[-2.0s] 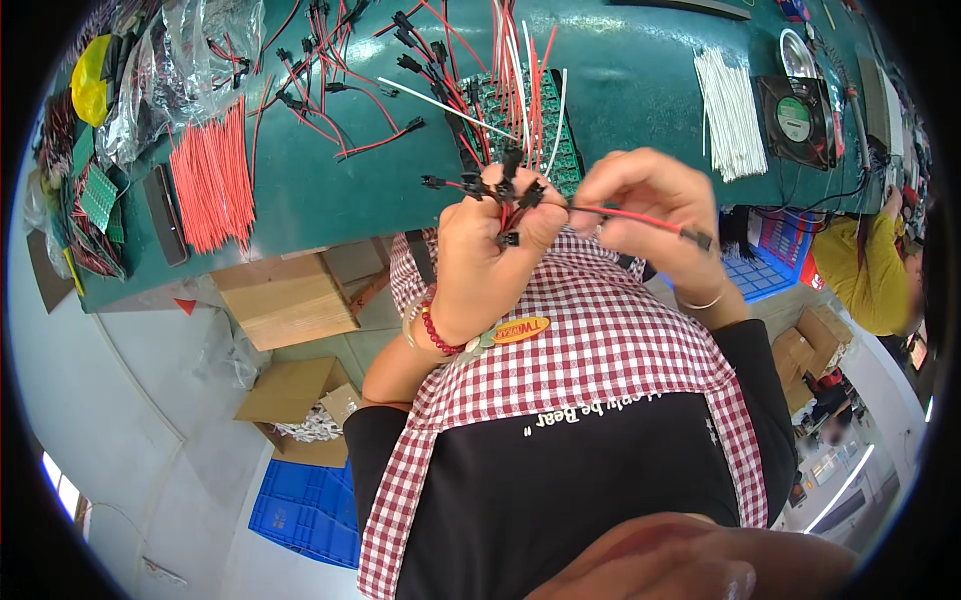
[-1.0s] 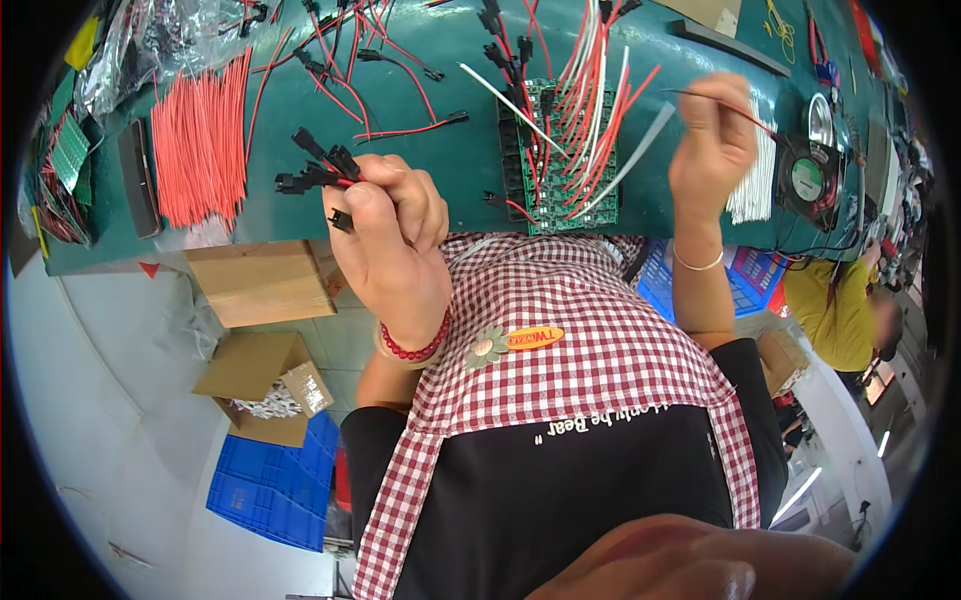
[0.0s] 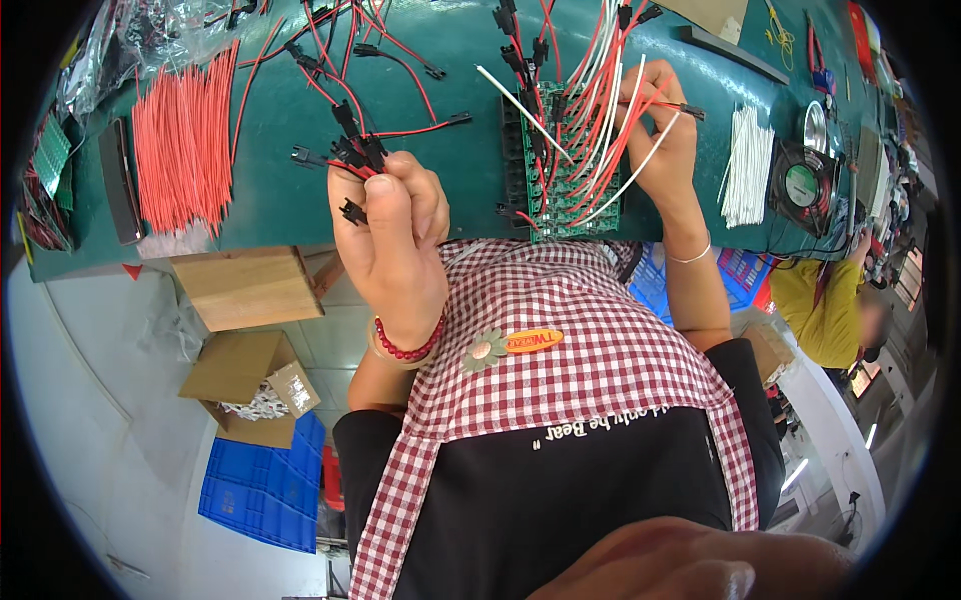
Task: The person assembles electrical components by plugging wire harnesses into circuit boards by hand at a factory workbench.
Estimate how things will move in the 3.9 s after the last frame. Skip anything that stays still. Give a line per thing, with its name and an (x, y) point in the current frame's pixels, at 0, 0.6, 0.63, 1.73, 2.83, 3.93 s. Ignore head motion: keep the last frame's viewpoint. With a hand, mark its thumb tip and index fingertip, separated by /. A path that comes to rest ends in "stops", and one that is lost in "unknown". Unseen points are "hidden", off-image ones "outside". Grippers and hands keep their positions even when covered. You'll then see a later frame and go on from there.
bunch of red-black wire harnesses: (362, 167) (364, 167) (363, 167) (421, 175) (543, 188) (423, 211)
red-black wire harness with plug: (658, 103) (654, 102) (653, 101) (627, 86) hidden hidden
left hand: (376, 172)/(401, 165) (379, 173)/(403, 168) (378, 173)/(402, 168) (434, 186)/(447, 184) (565, 203)/(600, 203) (427, 209)/(455, 174)
right hand: (608, 107)/(607, 97) (605, 109)/(604, 100) (604, 109)/(604, 99) (593, 112)/(607, 101) (600, 241)/(608, 228) (595, 122)/(597, 113)

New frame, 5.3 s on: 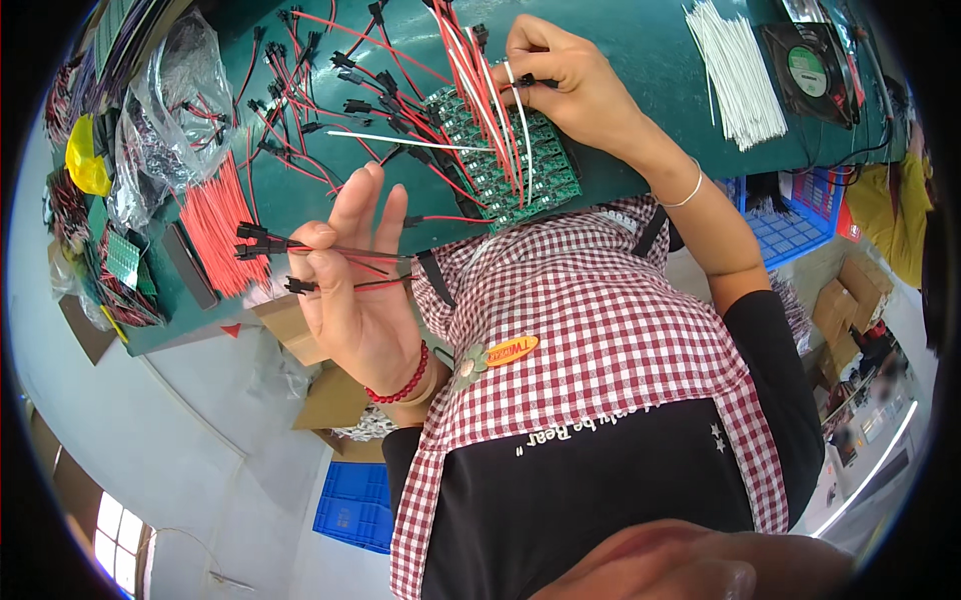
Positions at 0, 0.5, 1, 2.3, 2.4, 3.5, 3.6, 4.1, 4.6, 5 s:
bunch of red-black wire harnesses: (323, 252) (313, 256) (310, 248) (324, 254) (326, 250) (388, 211) (407, 207) (438, 207) (395, 215) (478, 183)
red-black wire harness with plug: (532, 82) (525, 86) (512, 60) (475, 80) (472, 85) hidden hidden hidden hidden hidden
red-black wire harness with plug: hidden hidden hidden hidden hidden hidden hidden (481, 212) (580, 101) (527, 200)
left hand: (319, 258)/(332, 237) (309, 258)/(329, 233) (315, 252)/(334, 226) (316, 258)/(331, 234) (315, 257)/(332, 233) (387, 217)/(420, 179) (406, 218)/(443, 178) (436, 210)/(471, 176) (420, 210)/(444, 200) (499, 181)/(513, 193)
right hand: (507, 99)/(490, 79) (516, 105)/(508, 83) (515, 97)/(509, 80) (499, 104)/(498, 85) (495, 104)/(497, 84) (521, 191)/(516, 179) (507, 234)/(494, 225) (539, 238)/(532, 231) (606, 170)/(599, 165) (552, 247)/(538, 236)

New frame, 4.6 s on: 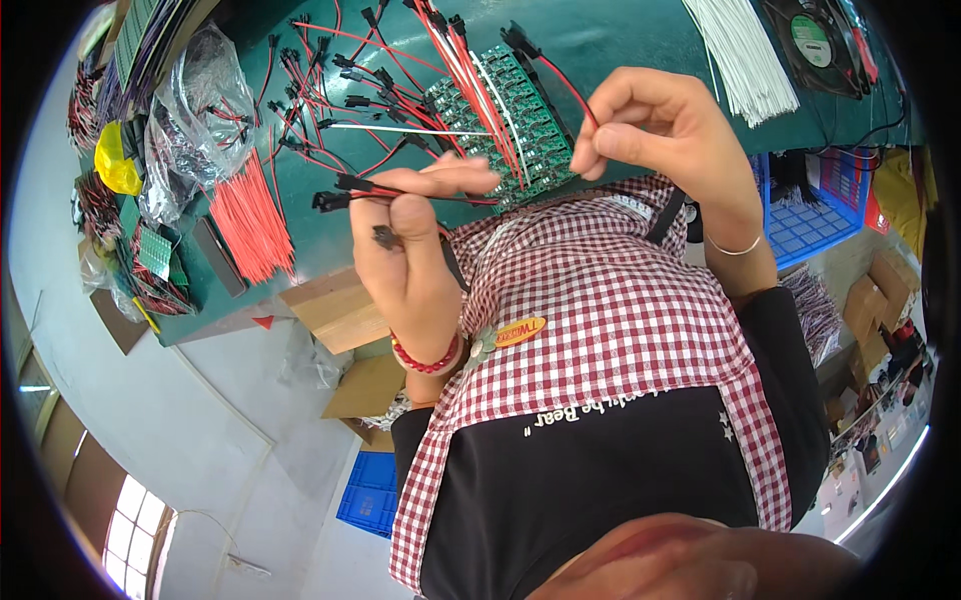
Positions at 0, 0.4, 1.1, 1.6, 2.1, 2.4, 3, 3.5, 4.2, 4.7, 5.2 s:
bunch of red-black wire harnesses: (390, 196) (463, 164) (360, 209) (354, 222) (359, 220) (356, 219) (360, 217) (361, 214) (362, 211) (401, 191) (490, 174)
red-black wire harness with plug: (565, 82) (520, 181) (547, 70) (506, 73) (499, 82) (489, 85) (490, 90) (501, 82) (492, 81) hidden hidden
left hand: (412, 191)/(437, 182) (479, 160)/(501, 173) (378, 204)/(398, 191) (363, 221)/(389, 198) (369, 217)/(394, 195) (360, 217)/(393, 191) (351, 223)/(396, 187) unknown
right hand: (595, 147)/(589, 143) (545, 225)/(535, 216) (534, 102)/(530, 94) (506, 103)/(502, 93) (506, 100)/(503, 94) (504, 100)/(508, 90) (505, 101)/(502, 95) (511, 95)/(504, 90) (506, 99)/(496, 97) (495, 120)/(493, 106) (521, 171)/(521, 148)

